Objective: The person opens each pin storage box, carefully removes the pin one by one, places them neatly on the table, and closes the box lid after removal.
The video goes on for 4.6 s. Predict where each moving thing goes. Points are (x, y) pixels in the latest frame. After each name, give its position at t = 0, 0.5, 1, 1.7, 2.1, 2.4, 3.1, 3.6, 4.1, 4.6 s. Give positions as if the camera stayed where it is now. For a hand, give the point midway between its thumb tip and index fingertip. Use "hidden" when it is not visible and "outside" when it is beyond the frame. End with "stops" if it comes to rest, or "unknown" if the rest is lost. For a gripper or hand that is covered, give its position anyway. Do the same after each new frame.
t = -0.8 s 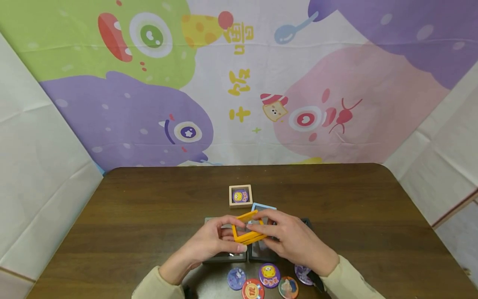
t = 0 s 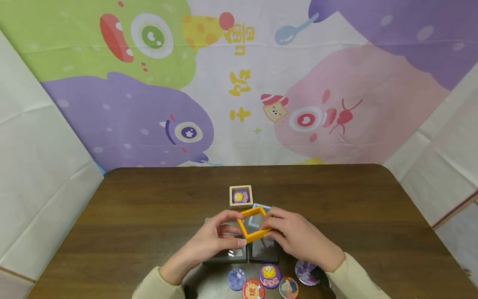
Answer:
orange frame box: (254, 223) (281, 206) (289, 207) stops
beige frame box: (241, 197) (241, 197) (241, 197) (241, 197) (241, 197) (242, 197) (244, 196) (260, 206) (264, 210) (263, 210)
purple pin with yellow cartoon face: (241, 197) (241, 197) (241, 197) (241, 197) (241, 197) (242, 197) (243, 195) (260, 205) (263, 209) (262, 209)
left hand: (241, 225) (241, 225) (238, 224) (228, 209) (236, 198) (237, 197) (237, 196) (251, 207) (255, 210) (252, 212)
right hand: (259, 230) (282, 212) (288, 214) (286, 215) (287, 216) (287, 216) (287, 217) (266, 201) (264, 205) (263, 205)

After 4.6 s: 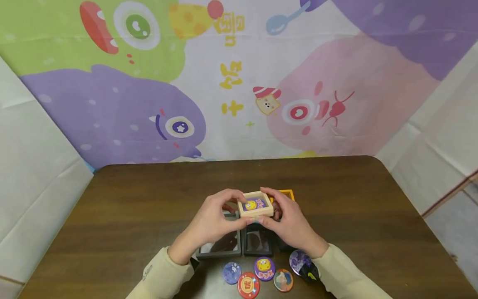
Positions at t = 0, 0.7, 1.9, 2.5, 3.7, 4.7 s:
beige frame box: (255, 205) (254, 206) (251, 209) (254, 216) (253, 214) (262, 231)
purple pin with yellow cartoon face: (255, 204) (254, 206) (253, 213) (259, 221) (310, 291) (310, 289)
left hand: (246, 207) (244, 208) (236, 197) (242, 205) (239, 202) (246, 214)
right hand: (256, 200) (256, 199) (253, 208) (256, 214) (296, 269) (266, 224)

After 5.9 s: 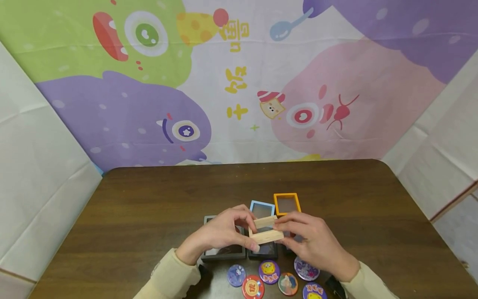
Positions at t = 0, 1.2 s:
beige frame box: (265, 230) (229, 203)
left hand: (253, 233) (226, 209)

